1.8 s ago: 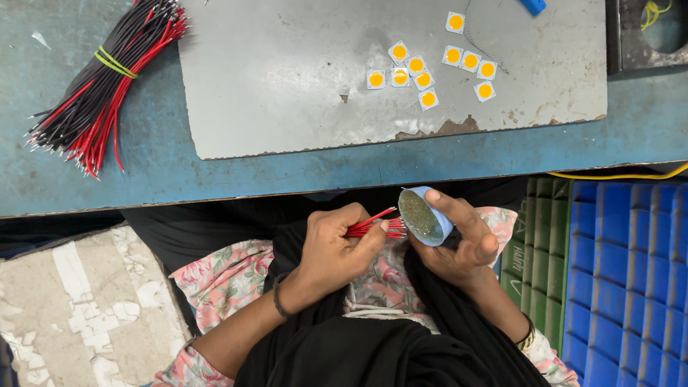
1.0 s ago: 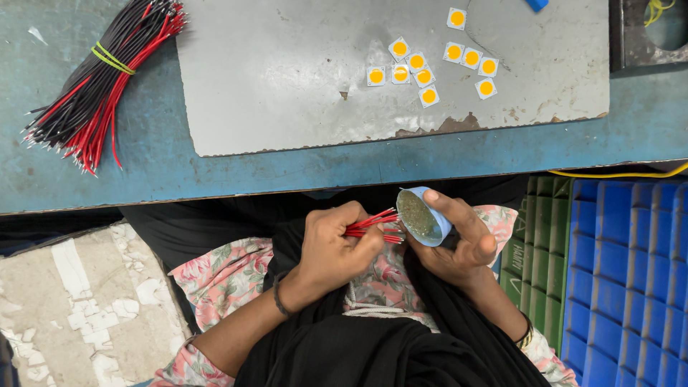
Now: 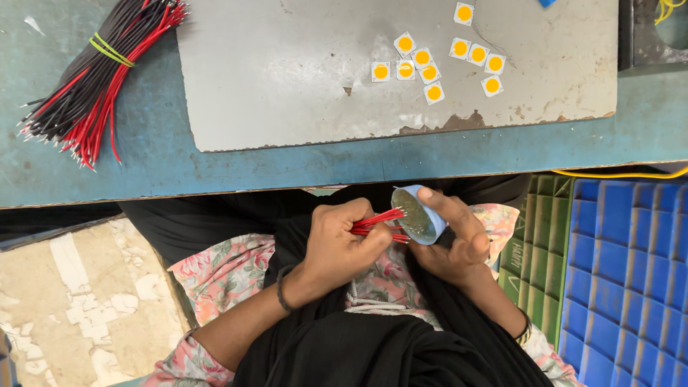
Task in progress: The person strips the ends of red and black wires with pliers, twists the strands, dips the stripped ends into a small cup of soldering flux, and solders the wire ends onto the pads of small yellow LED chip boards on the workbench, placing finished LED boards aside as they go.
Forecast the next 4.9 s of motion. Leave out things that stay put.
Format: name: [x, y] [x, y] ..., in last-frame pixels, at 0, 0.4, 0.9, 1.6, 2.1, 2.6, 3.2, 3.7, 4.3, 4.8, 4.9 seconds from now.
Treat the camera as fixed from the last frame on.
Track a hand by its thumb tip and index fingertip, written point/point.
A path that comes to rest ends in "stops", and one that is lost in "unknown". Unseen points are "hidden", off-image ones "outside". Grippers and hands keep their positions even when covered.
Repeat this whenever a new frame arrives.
bunch of red wires: [365, 225] [366, 221] [361, 199] [366, 210] [364, 229] [365, 238] [360, 207] [361, 208] [360, 211] stops
small blue flux cup: [418, 214] [424, 210] [427, 215] [446, 205] [441, 209] [444, 208] [448, 202] [440, 203] [438, 206] [425, 213] [426, 214]
left hand: [381, 225]/[362, 235] [383, 217]/[368, 232] [372, 198]/[372, 212] [385, 213]/[385, 215] [386, 232]/[388, 214] [393, 229]/[391, 218] [377, 204]/[376, 207] [375, 210]/[373, 212] [370, 212]/[366, 223] [371, 218]/[358, 232] [372, 217]/[358, 231]
right hand: [405, 218]/[490, 236] [406, 216]/[500, 231] [406, 218]/[509, 236] [424, 223]/[547, 198] [423, 238]/[539, 175] [426, 237]/[545, 173] [427, 231]/[544, 174] [420, 230]/[531, 176] [418, 232]/[528, 179] [402, 237]/[513, 199] [401, 236]/[513, 200]

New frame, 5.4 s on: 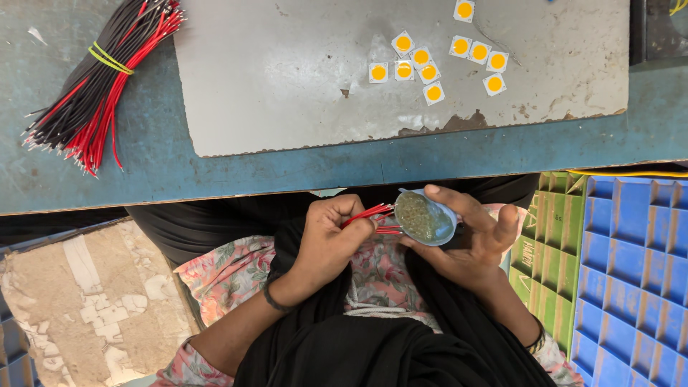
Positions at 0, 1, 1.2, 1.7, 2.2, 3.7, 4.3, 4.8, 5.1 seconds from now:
bunch of red wires: [357, 219] [358, 203] [358, 200] [363, 219] [367, 225] [374, 227] stops
left hand: [368, 222]/[355, 236] [365, 206]/[353, 219] [367, 205]/[362, 217] [384, 218]/[371, 229] [390, 224]/[379, 221] [399, 223]/[389, 218] [397, 223]/[382, 229] [393, 223]/[382, 226] [394, 224]/[372, 230]
right hand: [404, 238]/[514, 204] [405, 241]/[511, 225] [414, 237]/[526, 212] [410, 233]/[524, 205] [400, 234]/[509, 220] [405, 228]/[508, 205] [403, 225]/[507, 199] [400, 228]/[503, 213] [400, 227]/[504, 217]

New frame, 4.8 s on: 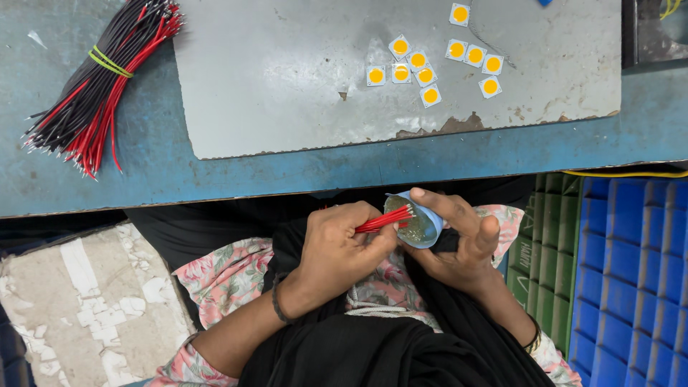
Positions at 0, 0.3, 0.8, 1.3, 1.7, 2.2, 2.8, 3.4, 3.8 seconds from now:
bunch of red wires: [371, 225] [372, 226] [372, 230] [351, 251] [344, 254] [355, 228] [351, 213] [353, 207] [353, 206]
small blue flux cup: [413, 219] [410, 221] [419, 216] [426, 214] [429, 215] [439, 206] [431, 210] [419, 222] [421, 227]
left hand: [392, 226]/[381, 229] [392, 227]/[371, 233] [393, 229]/[378, 235] [381, 245]/[373, 237] [396, 253]/[376, 254] [373, 231]/[371, 225] [360, 217]/[349, 223] stops
right hand: [399, 231]/[497, 217] [399, 230]/[498, 221] [404, 231]/[508, 206] [413, 243]/[530, 174] [415, 246]/[530, 171] [424, 237]/[542, 167] [414, 238]/[531, 176] [403, 238]/[506, 211] [404, 244]/[513, 221]

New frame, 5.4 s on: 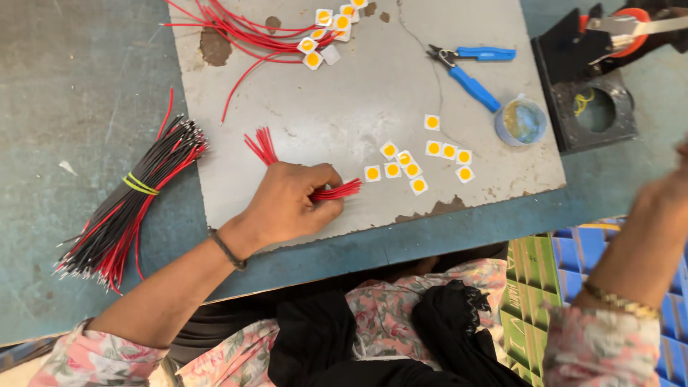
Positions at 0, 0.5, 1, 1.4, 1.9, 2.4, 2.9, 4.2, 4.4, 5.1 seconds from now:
bunch of red wires: [299, 185] [315, 192] [297, 183] [285, 185] [306, 208] stops
yellow and blue soldering iron: hidden [618, 160] [451, 147] [381, 147] [384, 158] [432, 177] [509, 211] [494, 213] [484, 214] [495, 218]
yellow LED chip board: [372, 173] [374, 170] [366, 165] [359, 179] [361, 190] [363, 195] stops
left hand: [334, 201]/[332, 188] [350, 198]/[345, 192] [338, 206]/[329, 183] [320, 204]/[316, 183] [340, 221]/[340, 206] [335, 218]/[335, 208] [337, 214]/[334, 206] [335, 216]/[335, 206] stops

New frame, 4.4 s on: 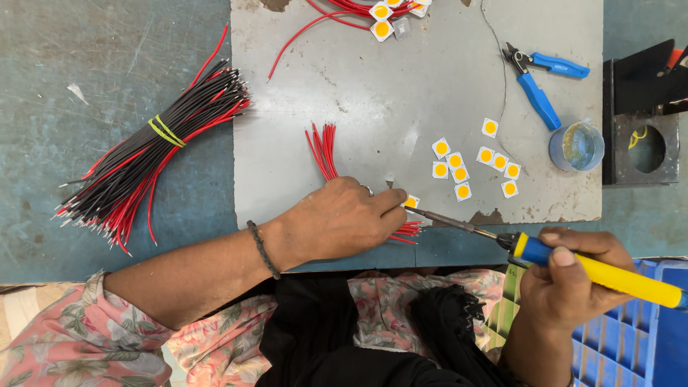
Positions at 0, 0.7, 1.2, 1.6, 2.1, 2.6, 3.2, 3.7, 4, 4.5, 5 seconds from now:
bunch of red wires: [346, 206] [345, 207] [339, 176] [327, 156] [339, 164] [333, 182] [333, 195] [337, 197] stops
yellow and blue soldering iron: [534, 249] [546, 256] [542, 185] [497, 174] [484, 173] [474, 177] [456, 183] [499, 207] [552, 252] [512, 256] [525, 259]
yellow LED chip board: [411, 203] [408, 205] [407, 171] [403, 119] [405, 100] stops
yellow LED chip board: [440, 170] [440, 170] [440, 170] [429, 170] [425, 196] [410, 200] [397, 205] stops
left hand: [379, 222]/[381, 212] [379, 226]/[383, 214] [372, 203]/[385, 180] [382, 171]/[374, 157] [390, 191]/[386, 180] [375, 218]/[379, 199] [377, 232]/[383, 208] [375, 226]/[378, 210] [377, 216]/[380, 207] stops
right hand: [568, 251]/[564, 249] [582, 263]/[573, 255] [515, 221]/[528, 201] [448, 203]/[468, 186] [427, 207]/[458, 185] [417, 210]/[452, 188] [406, 216]/[434, 192] [477, 239]/[497, 211] [578, 271]/[578, 255] [531, 254]/[530, 247] [542, 257]/[539, 251]

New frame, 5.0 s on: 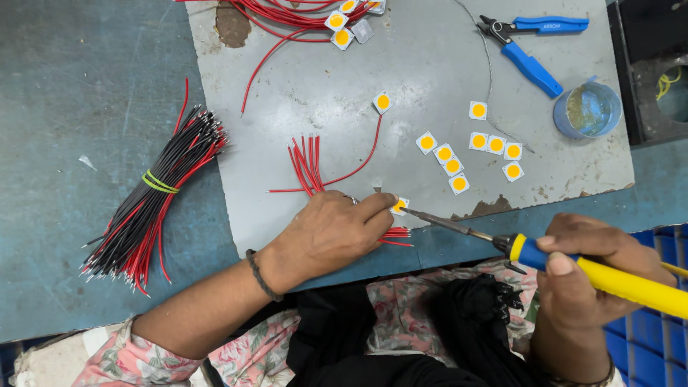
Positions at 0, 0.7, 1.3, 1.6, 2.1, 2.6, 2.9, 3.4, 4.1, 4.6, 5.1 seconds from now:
bunch of red wires: [331, 213] [328, 212] [293, 163] [299, 167] [315, 190] [319, 204] [320, 211] [320, 208] [319, 210] stops
yellow and blue soldering iron: [532, 254] [569, 241] [454, 125] [451, 149] [441, 162] [433, 177] [431, 183] outside [680, 212] [681, 213] [620, 248]
yellow LED chip board: [382, 102] [382, 102] [365, 71] [343, 57] [343, 65] stops
yellow LED chip board: [399, 205] [399, 204] [369, 116] [367, 108] [365, 113] stops
yellow LED chip board: [427, 142] [427, 142] [417, 143] [412, 172] [406, 191] [397, 203] [396, 209] [395, 210] [395, 211] stops
left hand: [375, 225]/[372, 219] [376, 227]/[373, 218] [349, 165]/[346, 141] [354, 168]/[351, 153] [360, 217]/[364, 196] [365, 231]/[369, 212] [369, 242]/[377, 211] [370, 241]/[379, 211] [368, 242]/[379, 212] [368, 243]/[379, 213] [372, 249]/[383, 218]
right hand: [548, 251]/[550, 241] [609, 247]/[599, 239] [438, 170]/[441, 131] [424, 189]/[434, 160] [412, 199]/[420, 172] [401, 215]/[411, 185] [403, 220]/[414, 193] outside outside outside [670, 249]/[650, 256]

